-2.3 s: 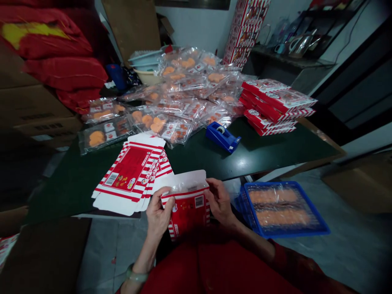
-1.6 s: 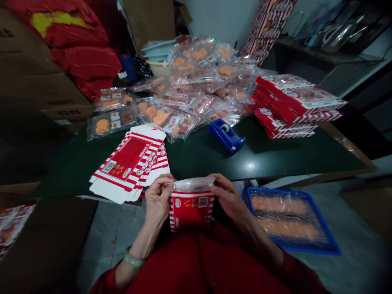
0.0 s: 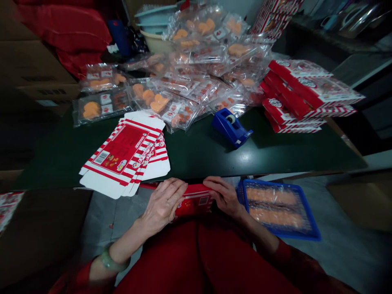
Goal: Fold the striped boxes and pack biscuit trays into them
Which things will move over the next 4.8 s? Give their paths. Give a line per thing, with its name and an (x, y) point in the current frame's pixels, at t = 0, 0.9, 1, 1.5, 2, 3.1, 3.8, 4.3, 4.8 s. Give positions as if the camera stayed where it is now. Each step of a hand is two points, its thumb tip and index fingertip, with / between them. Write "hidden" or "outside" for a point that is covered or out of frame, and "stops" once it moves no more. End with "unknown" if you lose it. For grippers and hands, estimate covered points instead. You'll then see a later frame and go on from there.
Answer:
red striped biscuit box: (195, 200) (190, 195) (191, 196) (191, 199) (203, 188) (235, 207) (266, 194) (304, 45) (295, 67)
left hand: (179, 197)/(190, 187) (178, 186)/(180, 185) (178, 186)/(181, 185) (181, 186)/(182, 182) (198, 194)/(199, 191) (227, 236)/(243, 249) unknown
right hand: (210, 192)/(201, 185) (239, 129)/(244, 130) (244, 125)/(247, 129) (243, 136)/(241, 136) (216, 185)/(220, 195) (275, 223)/(249, 229) (334, 217)/(313, 206) (316, 40)/(304, 50) (227, 93)/(225, 94)

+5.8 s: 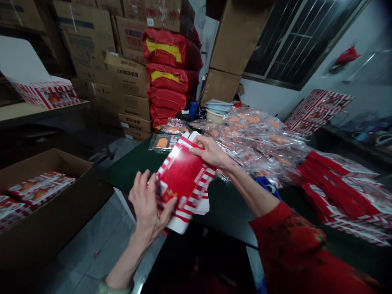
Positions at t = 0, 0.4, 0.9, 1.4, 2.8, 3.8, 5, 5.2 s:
red striped biscuit box: (183, 176) (231, 253) (242, 261) (239, 273) (238, 272) (236, 282) (227, 278) (222, 270)
left hand: (174, 197)/(160, 175) (237, 274)/(232, 241) (252, 265)/(238, 239) (217, 234)/(213, 219) (223, 242)/(229, 241) (230, 252)/(232, 252) (225, 261)/(231, 256) (213, 245)/(218, 245)
right hand: (189, 154)/(192, 155) (232, 241)/(232, 243) (245, 252)/(263, 226) (263, 261)/(250, 253) (261, 261)/(247, 246) (249, 274)/(244, 261) (238, 288)/(234, 246) (243, 266)/(243, 248)

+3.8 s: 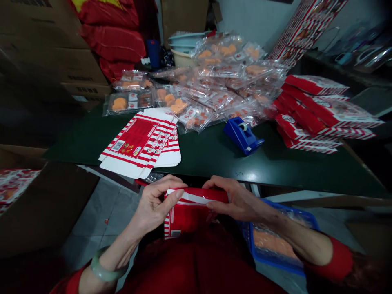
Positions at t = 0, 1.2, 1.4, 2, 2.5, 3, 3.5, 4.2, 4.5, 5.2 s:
red striped biscuit box: (190, 212) (185, 212) (180, 207) (179, 198) (182, 201) (189, 203) (215, 202) (193, 202) (160, 210) (160, 208)
left hand: (184, 191)/(189, 190) (184, 200)/(190, 194) (175, 191)/(179, 189) (171, 184)/(171, 182) (173, 185)/(174, 183) (181, 187)/(182, 184) (211, 207)/(218, 206) (183, 219)/(180, 222) (115, 221)/(109, 221) (136, 211)/(139, 200)
right hand: (206, 203)/(203, 195) (198, 215)/(195, 185) (204, 198)/(201, 185) (259, 135)/(256, 135) (259, 130)/(257, 132) (254, 146)/(251, 148) (233, 200)/(234, 212) (207, 198)/(211, 205) (198, 202)/(201, 203) (174, 164)/(174, 161)

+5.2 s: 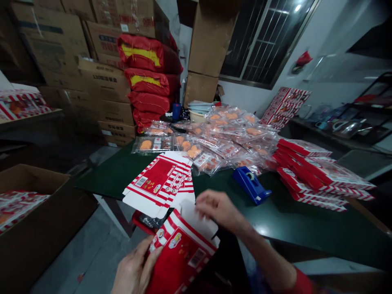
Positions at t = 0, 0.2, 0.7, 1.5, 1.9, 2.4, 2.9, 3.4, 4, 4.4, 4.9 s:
red striped biscuit box: (181, 252) (170, 244) (166, 242) (185, 243) (201, 255) (205, 277) (204, 279) (213, 268) (203, 259) (204, 255) (201, 255)
plastic-wrapped biscuit tray: (205, 159) (204, 159) (216, 194) (223, 206) (276, 198) (267, 232) (239, 242) (229, 239) hidden hidden hidden
left hand: (158, 250)/(160, 239) (147, 243)/(148, 240) (152, 223)/(158, 223) (169, 225)/(170, 224) (187, 234)/(186, 245) (191, 248)/(192, 248) (193, 253)/(194, 250) (196, 248)/(194, 244) (194, 242)/(188, 222) (197, 250)/(196, 230) (189, 245)/(185, 232)
right hand: (195, 204)/(194, 201) (212, 175)/(204, 165) (204, 205)/(204, 200) (232, 193)/(235, 191) (308, 206)/(317, 199) (299, 230)/(299, 225) (251, 247)/(249, 243) (238, 235)/(226, 227) (211, 245)/(205, 228) (200, 257)/(192, 245) (212, 247)/(211, 237)

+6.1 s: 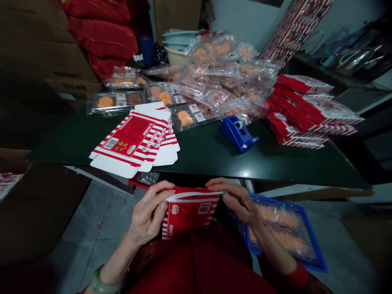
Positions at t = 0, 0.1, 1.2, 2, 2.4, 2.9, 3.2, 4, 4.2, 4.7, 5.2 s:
red striped biscuit box: (190, 212) (190, 212) (194, 221) (193, 224) (194, 213) (188, 212) (193, 207) (191, 203) (198, 201) (191, 198) (187, 202)
left hand: (164, 202)/(175, 195) (168, 203)/(176, 199) (190, 223)/(198, 215) (188, 214)/(193, 208) (189, 200)/(194, 196) (186, 193)/(195, 189) (192, 206)/(195, 188) (185, 181)/(184, 186) (184, 182)/(185, 184) (188, 192)/(178, 182) (177, 183)/(174, 182)
right hand: (220, 198)/(209, 195) (218, 199)/(210, 196) (212, 239)/(208, 220) (203, 225)/(203, 214) (205, 207)/(201, 202) (204, 191)/(196, 193) (206, 199)/(196, 181) (207, 188)/(200, 176) (206, 188)/(205, 174) (202, 185)/(200, 177) (203, 184)/(202, 177)

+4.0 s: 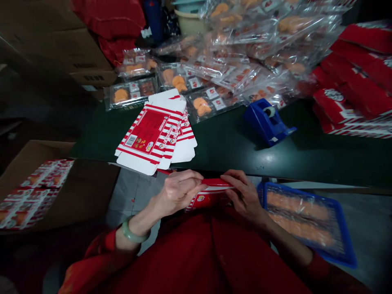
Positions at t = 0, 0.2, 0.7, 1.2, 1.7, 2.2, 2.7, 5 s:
red striped biscuit box: (208, 193) (216, 192) (209, 187) (204, 191) (201, 190) (204, 188) (204, 190) outside
left hand: (204, 186)/(202, 190) (202, 186)/(204, 188) (206, 194)/(196, 186) (195, 184)/(192, 184) (199, 181)/(203, 180) (194, 181)/(198, 179) (197, 187)/(200, 185) (143, 144)/(133, 137)
right hand: (227, 189)/(219, 178) (226, 189)/(225, 176) (221, 186)/(219, 178) (222, 184)/(222, 178) (281, 144)/(277, 141) (284, 115)/(284, 119) (286, 128)/(281, 130) outside

